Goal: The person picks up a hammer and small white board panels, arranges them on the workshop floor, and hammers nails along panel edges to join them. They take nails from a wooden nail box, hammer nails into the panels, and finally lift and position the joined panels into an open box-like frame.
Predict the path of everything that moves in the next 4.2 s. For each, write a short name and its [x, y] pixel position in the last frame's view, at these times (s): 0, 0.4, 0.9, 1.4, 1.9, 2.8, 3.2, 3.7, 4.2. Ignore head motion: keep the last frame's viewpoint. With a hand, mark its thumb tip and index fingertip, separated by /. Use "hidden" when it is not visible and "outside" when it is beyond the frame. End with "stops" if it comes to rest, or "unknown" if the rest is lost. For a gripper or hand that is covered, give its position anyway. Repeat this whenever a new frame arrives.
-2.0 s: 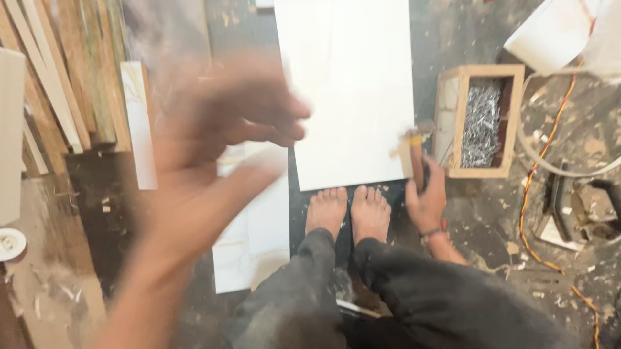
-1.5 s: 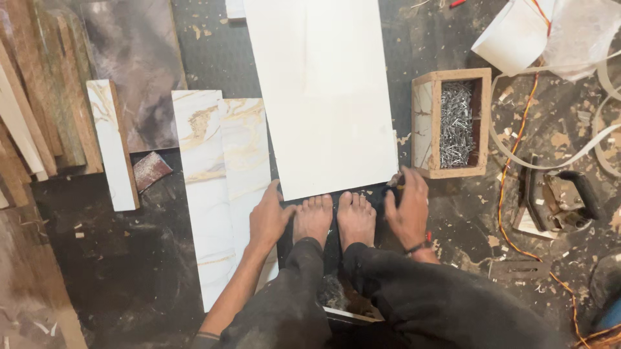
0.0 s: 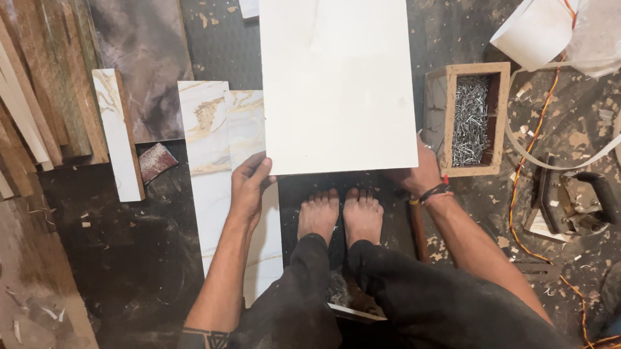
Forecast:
left hand: [270, 160]/[275, 153] [273, 150]/[273, 140] [264, 136]/[267, 128] [270, 128]/[264, 130] [275, 143]/[264, 131] [272, 146]/[265, 135] [271, 148]/[266, 136] [258, 153]/[254, 140] [282, 159]/[285, 150]
right hand: [382, 163]/[389, 139] [402, 145]/[405, 128] [407, 148]/[405, 133] [403, 141]/[403, 125] [405, 147]/[416, 127] [411, 135]/[412, 126] [411, 137]/[413, 125] [456, 132]/[469, 113] [453, 134]/[460, 117]

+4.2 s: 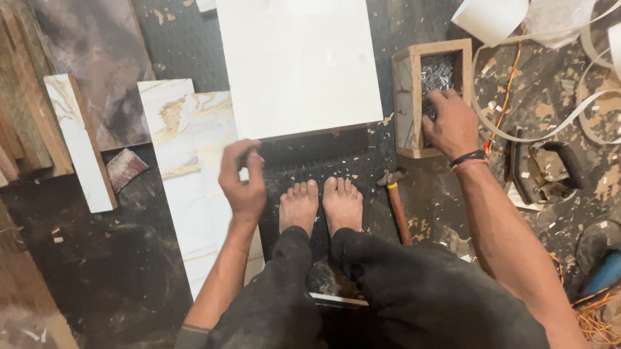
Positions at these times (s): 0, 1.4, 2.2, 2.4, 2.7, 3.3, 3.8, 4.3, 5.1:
wooden-handled hammer: [397, 206] hidden [394, 195] [419, 175] [427, 158] [412, 151] [412, 152] [418, 160] [407, 157]
handful of small nails: [434, 109] [311, 156] stops
left hand: [255, 154]/[256, 144] [306, 153]/[306, 150] [344, 150]/[347, 143] [359, 121]/[362, 114] [369, 119]/[372, 113] [371, 123]/[373, 116] [370, 124]/[373, 116] [367, 126]/[369, 114] [364, 127]/[368, 117]
right hand: [425, 115]/[430, 98] [378, 174]/[380, 160] [398, 220]/[392, 208] [417, 215]/[401, 204] [411, 198]/[404, 194] [411, 194]/[418, 174] [415, 194]/[422, 173] [420, 188]/[402, 177] [411, 185]/[393, 176]

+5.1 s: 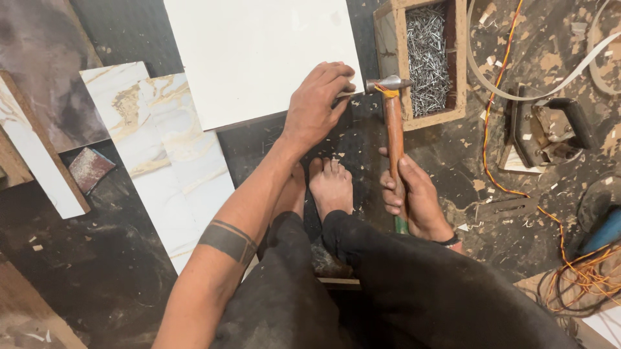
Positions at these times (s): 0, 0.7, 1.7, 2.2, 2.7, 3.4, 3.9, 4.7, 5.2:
wooden-handled hammer: [394, 133] [465, 146] [393, 123] [416, 121] [390, 114] [337, 101] [295, 117] [316, 114] [302, 118]
left hand: [347, 100]/[350, 88] [341, 97]/[355, 54] [343, 98]/[354, 57] [294, 155]/[302, 138] [284, 165]/[282, 155] [236, 121]/[233, 112] [240, 119]/[238, 110] [232, 128]/[220, 106] [232, 125]/[225, 109]
right hand: [402, 160]/[383, 151] [434, 177]/[449, 145] [404, 162]/[413, 135] [403, 164]/[410, 143] [384, 161]/[391, 138] [345, 146]/[347, 123] [327, 156]/[323, 126] [337, 157]/[335, 130] [337, 155]/[331, 126]

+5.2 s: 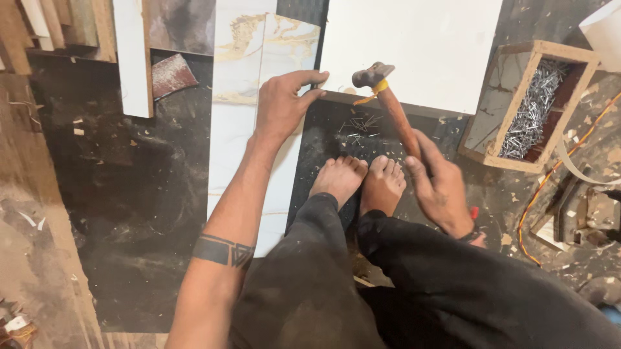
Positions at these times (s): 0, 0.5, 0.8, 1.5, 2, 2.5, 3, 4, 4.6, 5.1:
wooden-handled hammer: [396, 113] [406, 102] [386, 106] [415, 117] [477, 126] [483, 131] [462, 141] [446, 146] [508, 177] [445, 137]
left hand: [323, 93]/[324, 75] [324, 90]/[325, 73] [323, 92]/[324, 74] [326, 123]/[324, 113] [337, 131]/[333, 128] [396, 109]/[403, 101] [393, 105]/[399, 98] [392, 103]/[398, 98] [372, 94]/[395, 70] [371, 92]/[392, 73]
right hand: [414, 160]/[419, 132] [422, 154]/[426, 121] [412, 148]/[415, 122] [416, 155]/[421, 133] [442, 169]/[451, 149] [440, 173]/[446, 154] [443, 190]/[456, 163] [444, 191]/[452, 165] [458, 190]/[467, 165] [443, 180]/[451, 152]

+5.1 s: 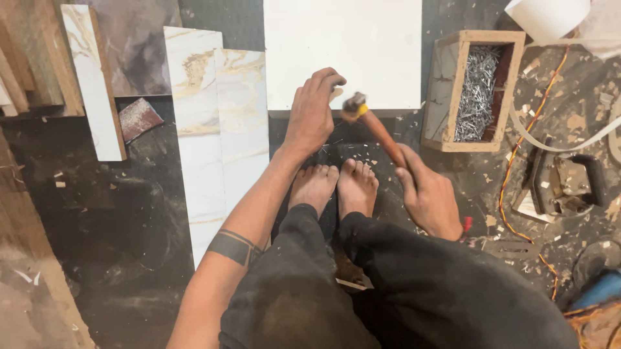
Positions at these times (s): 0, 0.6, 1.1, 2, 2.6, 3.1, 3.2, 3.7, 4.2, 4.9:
large white board panel: [343, 50] [343, 50] [345, 19] [416, 120] [385, 98] [353, 20] [351, 22] [361, 35] outside outside
wooden-handled hammer: [378, 133] [386, 133] [483, 123] [495, 116] [508, 108] stops
small white board panel: [388, 113] [388, 113] [342, 115] hidden hidden hidden hidden hidden hidden hidden
left hand: [326, 103]/[341, 82] [323, 102]/[338, 86] [282, 81]/[276, 77] [151, 34]/[190, 60] outside [237, 34]/[221, 29] [272, 84]/[257, 68] [270, 107]/[283, 105] [275, 20]/outside [279, 78]/[269, 65]
right hand: [406, 173]/[409, 145] [401, 173]/[403, 157] [432, 156]/[472, 134] outside [543, 164]/[538, 150] [434, 122]/[429, 111] [425, 130]/[421, 119] [437, 143]/[434, 126] [436, 44]/[431, 26] [441, 36]/[436, 15]

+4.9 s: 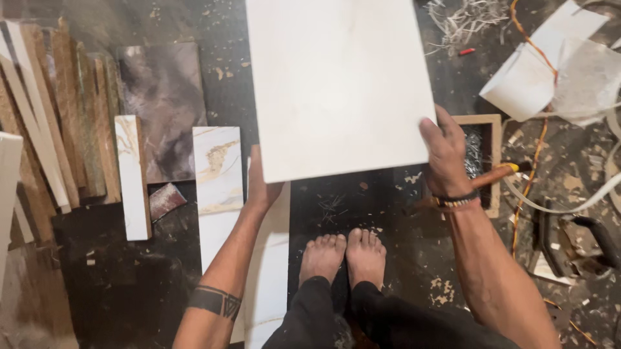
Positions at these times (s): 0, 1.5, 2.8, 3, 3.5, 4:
large white board panel: [342, 80] [341, 111] [338, 124] [338, 127] [339, 128] [339, 134]
wooden-handled hammer: [487, 178] [487, 178] [487, 178] [487, 178] [487, 178] [480, 197]
left hand: [288, 157]/[279, 146] [284, 174]/[279, 160] [281, 180]/[272, 177] [278, 183]/[271, 176] [270, 183]/[272, 184] [318, 205]/[324, 193]
right hand: [424, 122]/[419, 104] [405, 163]/[414, 141] [408, 170]/[411, 160] [408, 172]/[410, 161] [409, 169]/[413, 162] [449, 191]/[491, 179]

